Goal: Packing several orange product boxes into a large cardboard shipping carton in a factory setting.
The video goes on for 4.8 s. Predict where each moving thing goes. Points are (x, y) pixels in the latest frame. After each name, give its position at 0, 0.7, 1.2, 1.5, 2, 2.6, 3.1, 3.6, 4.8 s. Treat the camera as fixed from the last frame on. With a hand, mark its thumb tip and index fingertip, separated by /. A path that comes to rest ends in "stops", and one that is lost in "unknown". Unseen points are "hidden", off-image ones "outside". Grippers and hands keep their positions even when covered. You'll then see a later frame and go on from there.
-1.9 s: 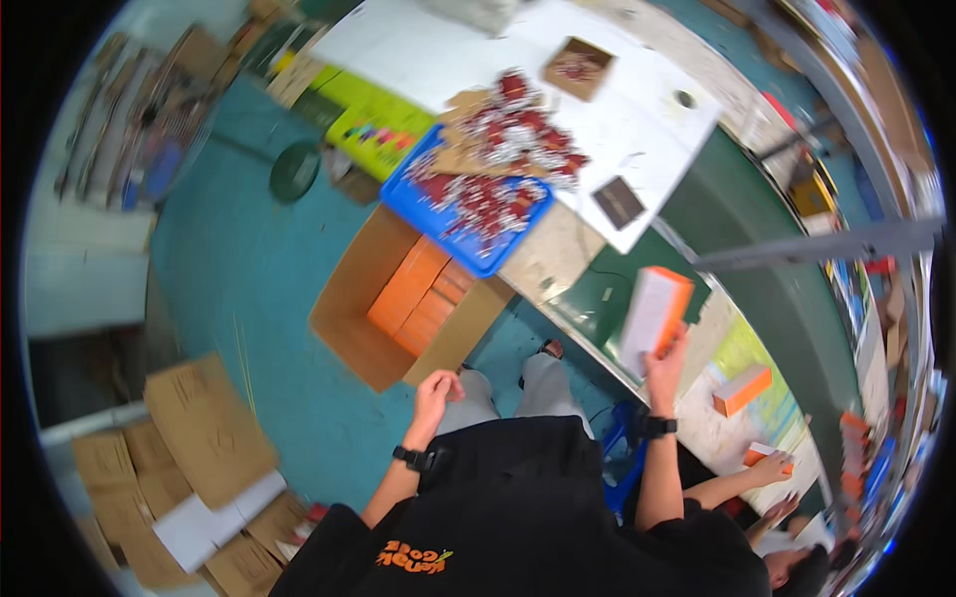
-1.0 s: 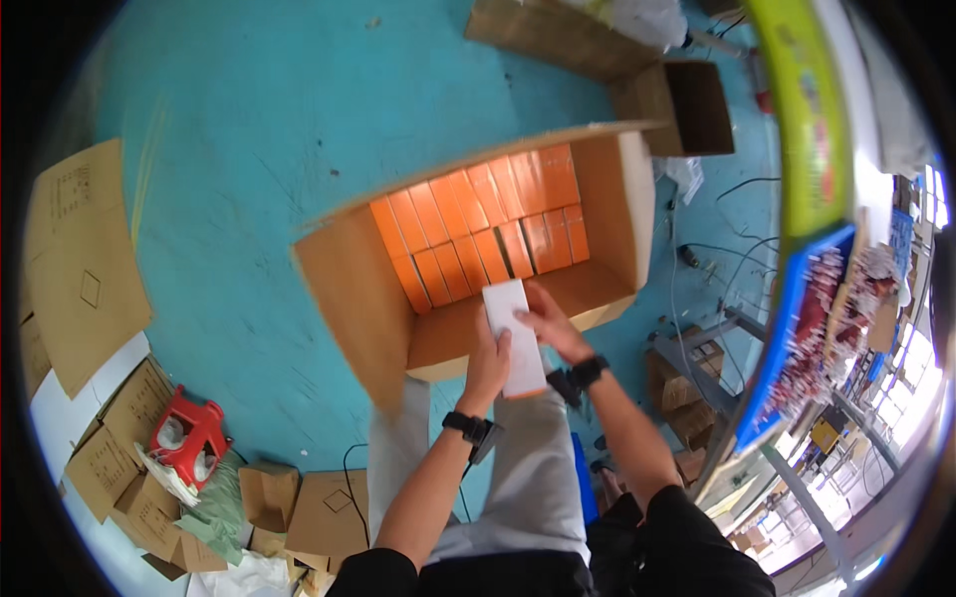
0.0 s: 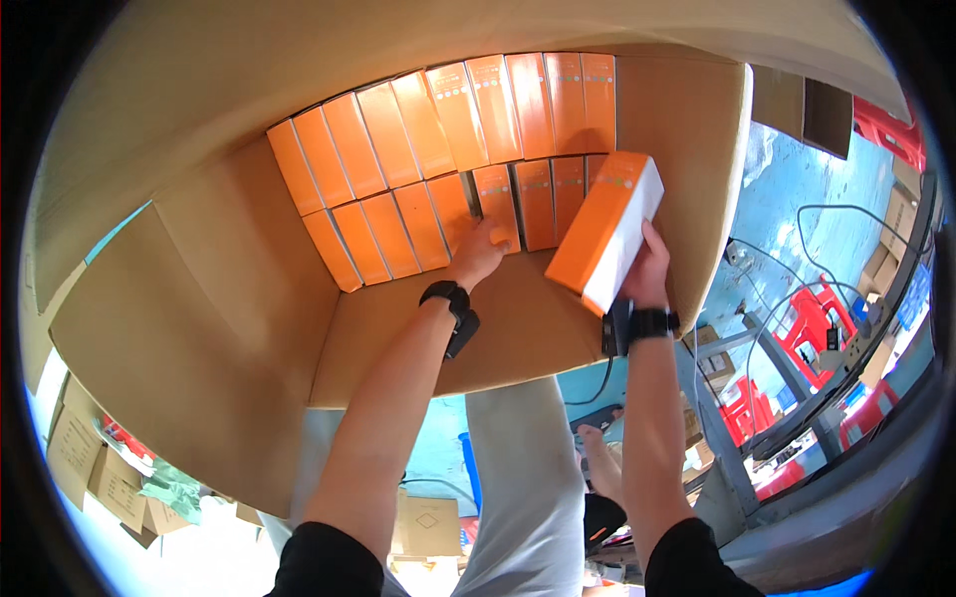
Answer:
orange and white product box: (605, 231) (611, 243) (587, 245) (558, 218) (563, 226) (525, 218) (510, 216) (526, 227) (536, 227)
orange and white product box: (496, 206) (494, 206) (480, 206) (487, 205) (487, 203) (478, 219) stops
left hand: (506, 242)/(496, 225) (500, 223)/(504, 209) (496, 224)/(497, 210) (499, 200)/(477, 174) (504, 198)/(468, 174) (491, 213)/(449, 187) (488, 212)/(450, 188) (487, 214)/(449, 184) (482, 211)/(449, 180)
right hand: (644, 220)/(617, 206) (648, 236)/(623, 214) (610, 230)/(596, 211) (563, 200)/(564, 181) (568, 209)/(568, 189) (527, 212)/(524, 178) (502, 218)/(536, 169) (526, 215)/(530, 162) (523, 198)/(550, 155)

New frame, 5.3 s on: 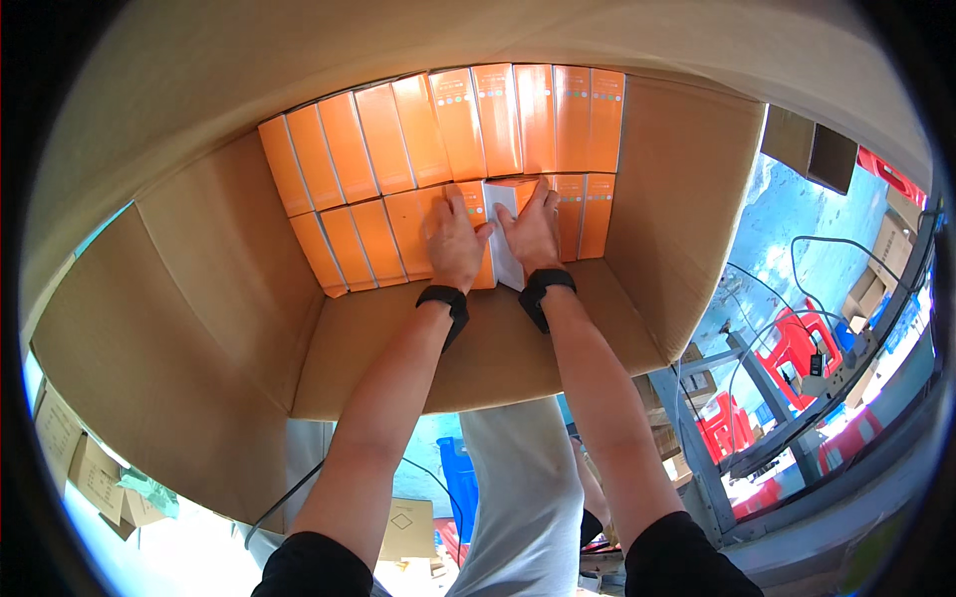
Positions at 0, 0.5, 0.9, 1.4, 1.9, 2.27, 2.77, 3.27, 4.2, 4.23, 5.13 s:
left hand: (487, 225)/(454, 186) (489, 225)/(457, 194) (477, 255)/(468, 196) (485, 271)/(465, 236) (488, 201)/(466, 177) (492, 200)/(467, 189) (477, 186)/(464, 178) (481, 193)/(460, 173) (495, 275)/(485, 260) (492, 275)/(483, 261) (446, 275)/(457, 264)
right hand: (501, 208)/(545, 177) (498, 204)/(545, 181) (495, 198)/(544, 176) (500, 229)/(546, 205) (500, 227)/(543, 208) (507, 230)/(545, 203) (501, 233)/(540, 202) (496, 212)/(533, 205) (510, 276)/(525, 260) (508, 275)/(523, 259) (474, 255)/(513, 228)

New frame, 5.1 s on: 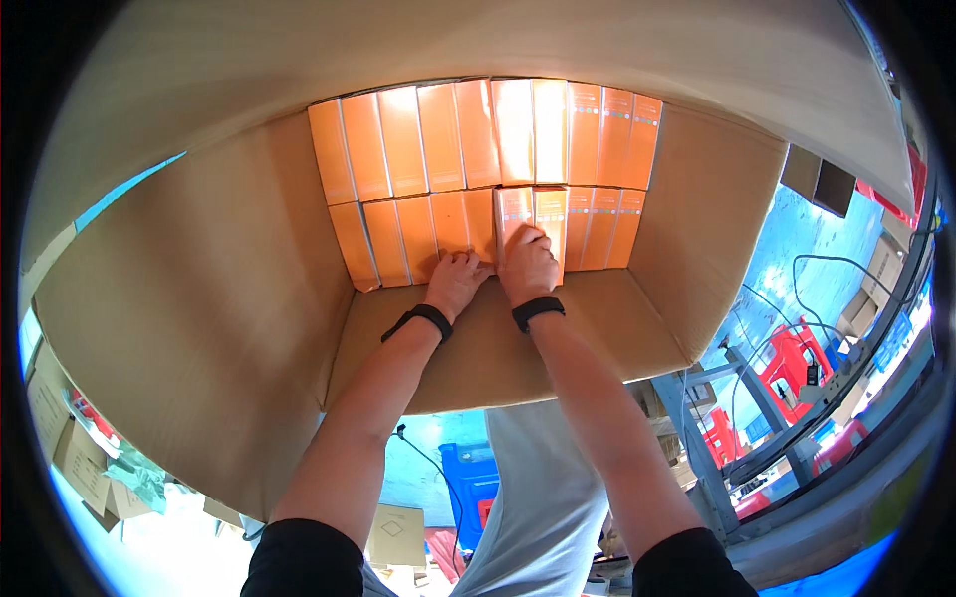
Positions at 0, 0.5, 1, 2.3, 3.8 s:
orange and white product box: (550, 231) (554, 228) (561, 229) (560, 227) (516, 220)
orange and white product box: (515, 231) (520, 228) (528, 228) (525, 231) (481, 223)
left hand: (474, 278)/(484, 268) (475, 284)/(483, 269) (475, 284)/(483, 266) (518, 290)/(501, 263) (494, 275)/(493, 264)
right hand: (504, 260)/(543, 236) (504, 269)/(502, 246) (512, 272)/(511, 245) (538, 276)/(563, 264) (515, 252)/(524, 234)

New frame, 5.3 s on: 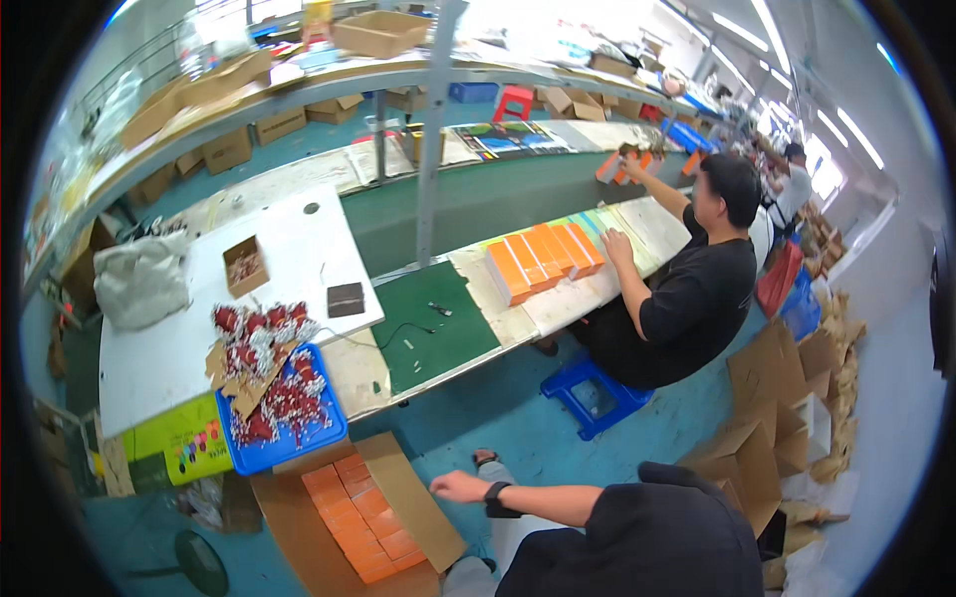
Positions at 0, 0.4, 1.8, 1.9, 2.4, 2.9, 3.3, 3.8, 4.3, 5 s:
orange and white product box: (506, 273) (506, 273) (506, 273) (506, 273) (506, 273) (473, 284) (465, 299) (450, 308) (427, 331) (443, 323)
orange and white product box: (526, 263) (526, 263) (526, 263) (526, 263) (526, 263) (526, 263) (485, 290) (476, 303) stops
orange and white product box: (545, 254) (545, 254) (545, 254) (545, 254) (545, 254) (519, 271) (506, 284) (497, 294) stops
orange and white product box: (562, 248) (562, 248) (562, 248) (562, 248) (543, 256) (531, 269) (521, 282) (516, 291) stops
left hand: outside (430, 547)/(430, 550) (464, 308)/(470, 314) (479, 315)/(481, 315) (528, 312)/(536, 286) (502, 318)/(498, 293) (489, 327)/(465, 308) (469, 321)/(439, 308) (439, 340)/(411, 337) (465, 330)/(432, 322)
right hand: (432, 495)/(429, 494) (529, 397)/(525, 397) (459, 275)/(448, 270) (489, 271)/(482, 274) (527, 247)/(526, 238) (519, 271)/(524, 260) (507, 281)/(517, 272) (502, 293)/(509, 279) (497, 293)/(502, 283) (498, 294)/(502, 281)

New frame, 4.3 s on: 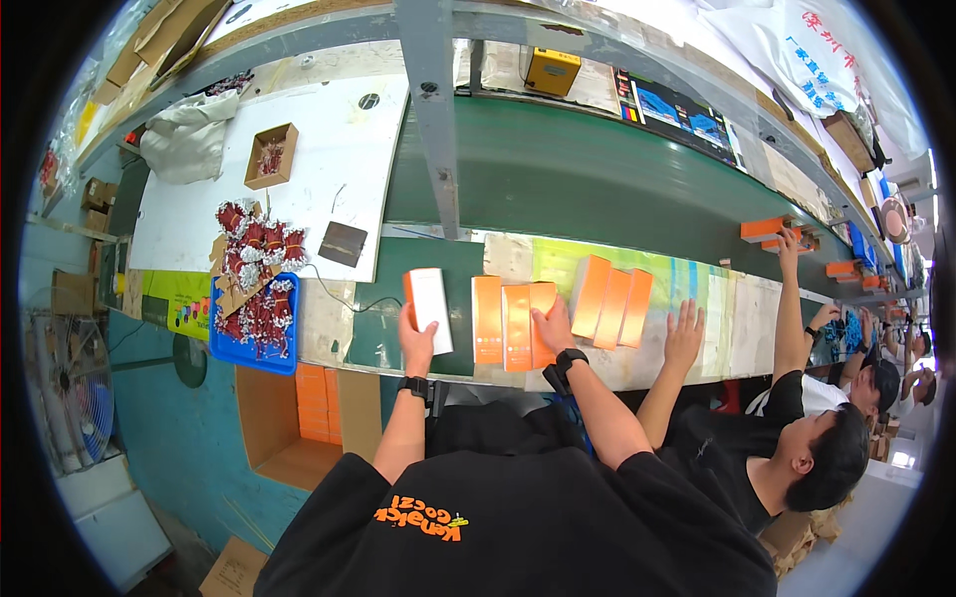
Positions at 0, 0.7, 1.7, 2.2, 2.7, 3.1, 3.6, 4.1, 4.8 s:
orange and white product box: (429, 310) (446, 316) (460, 320) (460, 320) (460, 320) (460, 320) (457, 319) (442, 320) hidden
orange and white product box: (517, 327) (517, 327) (517, 327) (517, 327) (517, 327) (517, 327) (515, 319) (501, 315) (499, 319)
left hand: (437, 325)/(412, 304) (466, 333)/(436, 306) (520, 397)/(517, 389) (538, 390)/(534, 377) (510, 383)/(511, 394) (448, 363)/(441, 354) (459, 333)/(447, 320) (446, 334)/(433, 323) (487, 318)/(506, 314)
right hand: (532, 310)/(550, 298) (531, 312)/(549, 296) (515, 299)/(521, 274) (530, 284)/(534, 265) (524, 290)/(525, 268) (499, 274)/(504, 252) (503, 285)/(517, 270) (489, 309)/(505, 309) (477, 335)/(497, 295)

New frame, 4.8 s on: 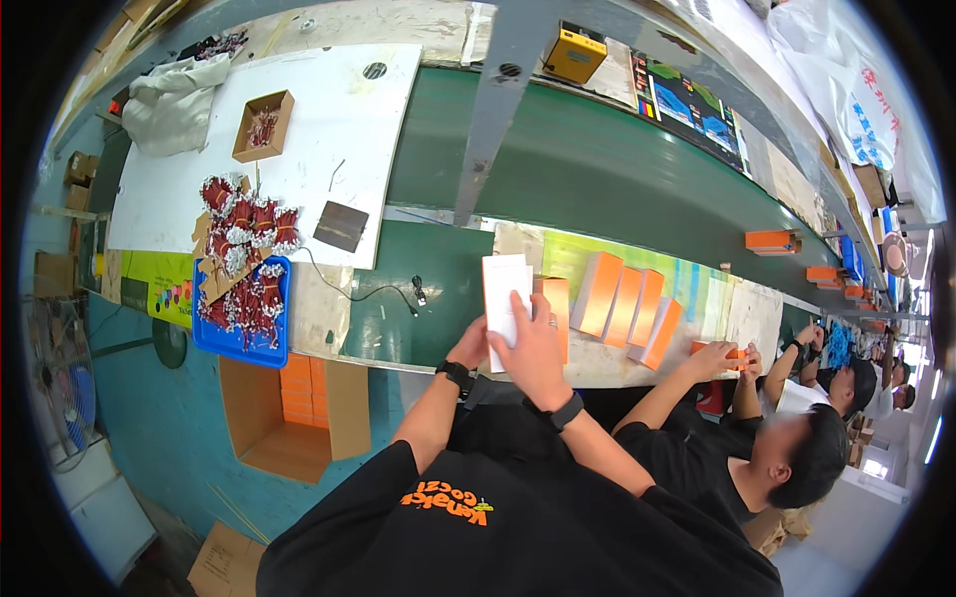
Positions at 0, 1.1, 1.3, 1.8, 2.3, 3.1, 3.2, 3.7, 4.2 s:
orange and white product box: hidden (493, 320) (489, 319) (490, 321) (493, 325) (489, 309) (488, 308) (470, 296) (470, 296)
orange and white product box: (511, 315) (530, 345) stops
thin black cable with plugs: (382, 287) (382, 287) (382, 287) (353, 297) (347, 286) hidden hidden hidden hidden
left hand: (494, 311)/(514, 306) (409, 304)/(416, 284) (414, 308)/(425, 303) (380, 296)/(382, 288) (371, 272)/(373, 268) (479, 298)/(483, 272) (491, 292)/(498, 268) (441, 279)/(436, 246) (425, 300)/(411, 266)
right hand: (495, 335)/(518, 293) (485, 336)/(480, 310) (479, 330)/(482, 299) (487, 322)/(501, 295) (504, 357)/(517, 336) (474, 339)/(501, 318) (476, 337)/(500, 316) (475, 313)/(494, 289) (498, 318)/(516, 308)

